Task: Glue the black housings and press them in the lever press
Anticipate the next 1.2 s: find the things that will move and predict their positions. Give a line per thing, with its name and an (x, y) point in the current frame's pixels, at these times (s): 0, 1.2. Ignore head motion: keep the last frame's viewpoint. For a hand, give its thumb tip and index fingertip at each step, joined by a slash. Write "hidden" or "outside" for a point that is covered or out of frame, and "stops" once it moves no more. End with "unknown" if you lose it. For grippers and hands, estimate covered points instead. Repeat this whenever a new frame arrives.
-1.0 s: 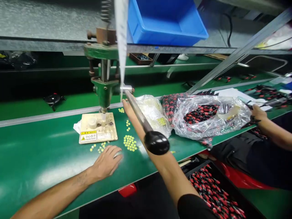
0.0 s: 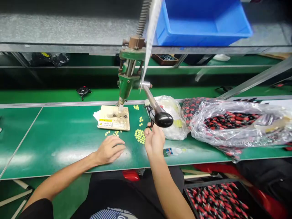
round black housing with red tab: (151, 114) (73, 138)
left hand: (124, 153)/(128, 151) (69, 129)/(62, 133)
right hand: (158, 122)/(153, 127) (171, 164)/(189, 167)

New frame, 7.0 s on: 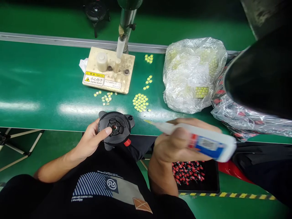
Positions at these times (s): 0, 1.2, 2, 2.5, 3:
round black housing with red tab: (115, 128) (113, 120) (115, 124) (100, 58) (105, 59)
white glue bottle with yellow nozzle: (198, 141) (181, 120) (183, 122) (183, 122) hidden
left hand: (113, 126)/(113, 124) (113, 121)/(112, 112) (114, 127)/(105, 110) (96, 51)/(99, 40) (101, 52)/(106, 42)
right hand: (176, 123)/(175, 123) (149, 111)/(148, 111) (130, 122)/(130, 125) (135, 111)/(130, 111) unknown

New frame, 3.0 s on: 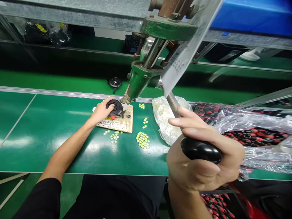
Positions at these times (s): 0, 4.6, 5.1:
round black housing with red tab: (115, 108) (162, 86) (162, 86)
right hand: (197, 162)/(185, 124) (164, 161)/(195, 169) (174, 160)/(176, 153)

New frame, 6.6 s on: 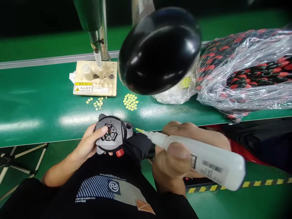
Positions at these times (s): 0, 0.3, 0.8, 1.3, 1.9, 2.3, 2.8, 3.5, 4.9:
white glue bottle with yellow nozzle: (182, 142) (187, 154) (181, 151) (180, 148) (175, 144) (176, 144) (177, 146) (179, 150) (190, 145)
left hand: (110, 126)/(112, 129) (109, 127)/(109, 128) (109, 126)/(111, 128) (109, 125)/(111, 128) (110, 125)/(112, 128) (110, 125)/(112, 128) (108, 126)/(109, 125) (108, 130)/(108, 124) (111, 126)/(111, 125)

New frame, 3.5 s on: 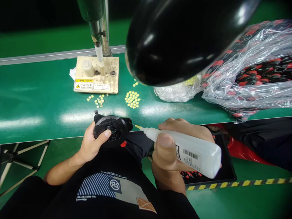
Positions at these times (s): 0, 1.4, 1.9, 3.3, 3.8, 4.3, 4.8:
round black housing with red tab: (111, 129) (113, 128) (118, 118) (119, 121) (81, 74) (92, 67) (95, 67)
white glue bottle with yellow nozzle: (187, 151) (199, 145) (173, 110) hidden (172, 109) stops
press lever with black knob: (189, 38) (189, 38) (189, 38) (189, 38) (189, 38) (174, 81) (116, 90)
left hand: (109, 129)/(109, 122) (112, 124)/(112, 123) (118, 119)/(124, 112) (115, 124)/(122, 118) (81, 70)/(78, 60) (87, 61)/(89, 53) (88, 62)/(90, 53)
right hand: (162, 131)/(156, 134) (187, 135)/(175, 127) (177, 103)/(170, 108) (130, 123)/(132, 126) (137, 119)/(134, 121) (140, 105)/(155, 78) (111, 102)/(108, 95)

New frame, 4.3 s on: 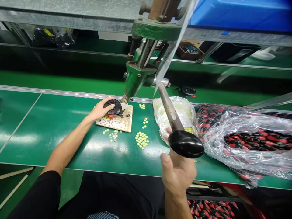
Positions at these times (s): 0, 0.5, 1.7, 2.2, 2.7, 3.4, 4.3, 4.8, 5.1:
round black housing with red tab: (114, 108) (115, 107) (99, 99) (120, 94) (138, 90) stops
press lever with black knob: (186, 144) (148, 139) (184, 131) stops
left hand: (115, 105)/(115, 100) (114, 106)/(116, 100) (99, 91)/(95, 88) unknown
right hand: (160, 153)/(170, 135) (136, 143)/(135, 137) (154, 159)/(150, 160) (149, 157)/(146, 163) (141, 153)/(137, 154) (117, 138)/(114, 133) (131, 150)/(129, 155) (133, 149)/(129, 150) (126, 142)/(121, 138)

